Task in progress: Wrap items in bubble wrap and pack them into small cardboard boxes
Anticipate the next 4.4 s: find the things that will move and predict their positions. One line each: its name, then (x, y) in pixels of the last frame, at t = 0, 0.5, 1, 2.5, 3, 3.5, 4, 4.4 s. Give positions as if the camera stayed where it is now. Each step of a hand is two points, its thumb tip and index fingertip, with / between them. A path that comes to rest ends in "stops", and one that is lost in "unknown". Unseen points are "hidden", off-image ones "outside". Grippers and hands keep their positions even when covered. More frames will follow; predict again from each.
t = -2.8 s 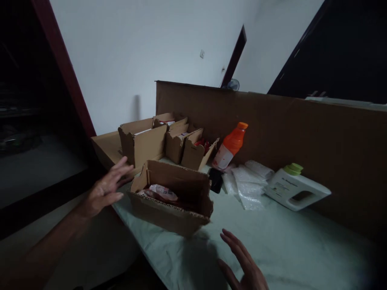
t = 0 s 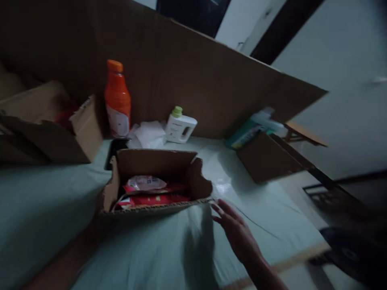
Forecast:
small cardboard box with red and pale pink packets: hidden (151, 187) (155, 190) (170, 184) stops
bubble wrap sheet: (219, 181) (219, 181) (219, 181) (207, 233) (210, 246) (208, 243) (205, 253) (195, 261)
right hand: (222, 208)/(217, 199) (243, 250)/(230, 234) (197, 228)/(194, 201) outside (226, 284)/(215, 276) (222, 281)/(212, 273) (216, 283)/(209, 271) (214, 285)/(206, 273)

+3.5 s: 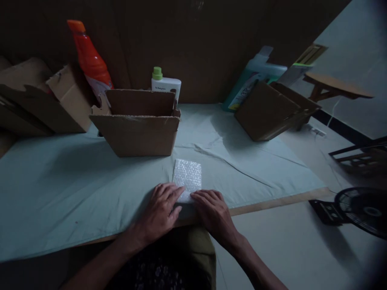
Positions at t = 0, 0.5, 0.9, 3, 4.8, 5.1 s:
small cardboard box with red and pale pink packets: (138, 125) (138, 125) (138, 125) (136, 114) (195, 154) (198, 154)
bubble wrap sheet: (187, 180) (185, 188) (173, 191) hidden hidden hidden
left hand: (177, 204)/(186, 188) (174, 194)/(174, 179) (173, 199)/(164, 178) (108, 133)/(111, 117) unknown
right hand: (196, 203)/(188, 199) (191, 204)/(185, 197) (184, 201)/(181, 196) (168, 111)/(166, 112) (202, 185)/(202, 171) (210, 190)/(222, 171)

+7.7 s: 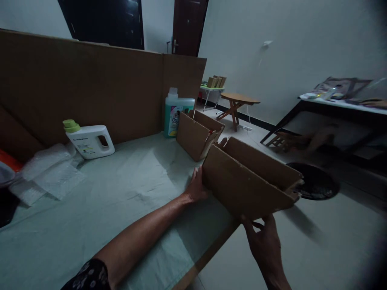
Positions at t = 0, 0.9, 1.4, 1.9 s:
small cardboard box with red and pale pink packets: (248, 181) (240, 165) (228, 155) (228, 155)
left hand: (213, 194)/(202, 165) (205, 205)/(205, 178) (185, 284)/(189, 253) outside
right hand: (242, 212)/(256, 204) (232, 197)/(243, 188) unknown

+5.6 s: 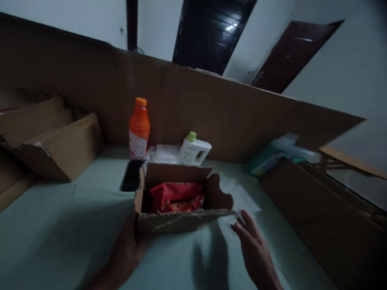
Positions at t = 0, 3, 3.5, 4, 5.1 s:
small cardboard box with red packets: (180, 201) (180, 214) (191, 192) stops
bubble wrap sheet: hidden (247, 253) (247, 253) (236, 243) outside
left hand: (146, 232)/(144, 220) (138, 249)/(134, 243) (155, 220)/(150, 197) outside/(149, 280) outside/(160, 255)
right hand: (238, 218)/(242, 208) (205, 250)/(204, 238) (228, 219)/(224, 206) (233, 227)/(232, 227) outside/(220, 283)

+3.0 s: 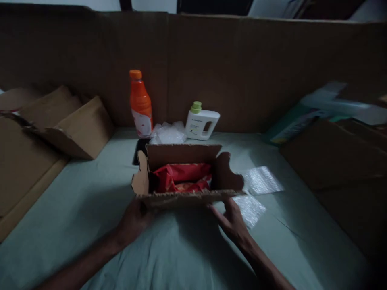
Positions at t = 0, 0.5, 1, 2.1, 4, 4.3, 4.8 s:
small cardboard box with red packets: (184, 179) (194, 160) stops
bubble wrap sheet: (249, 209) (249, 209) (241, 204) (207, 241) (181, 237) (181, 237) (193, 225)
bubble wrap sheet: (263, 180) (263, 180) (263, 180) (263, 180) (251, 259) (158, 226) (154, 223)
left hand: (152, 206)/(150, 202) (165, 186)/(159, 168) (159, 243)/(163, 226) (177, 241)/(171, 211) outside (126, 235)/(129, 223) (124, 217)/(123, 197)
right hand: (210, 208)/(211, 200) (235, 184)/(233, 173) (243, 192)/(242, 193) (230, 239)/(223, 232) outside/(293, 281) (200, 253)/(200, 229) (210, 226)/(207, 214)

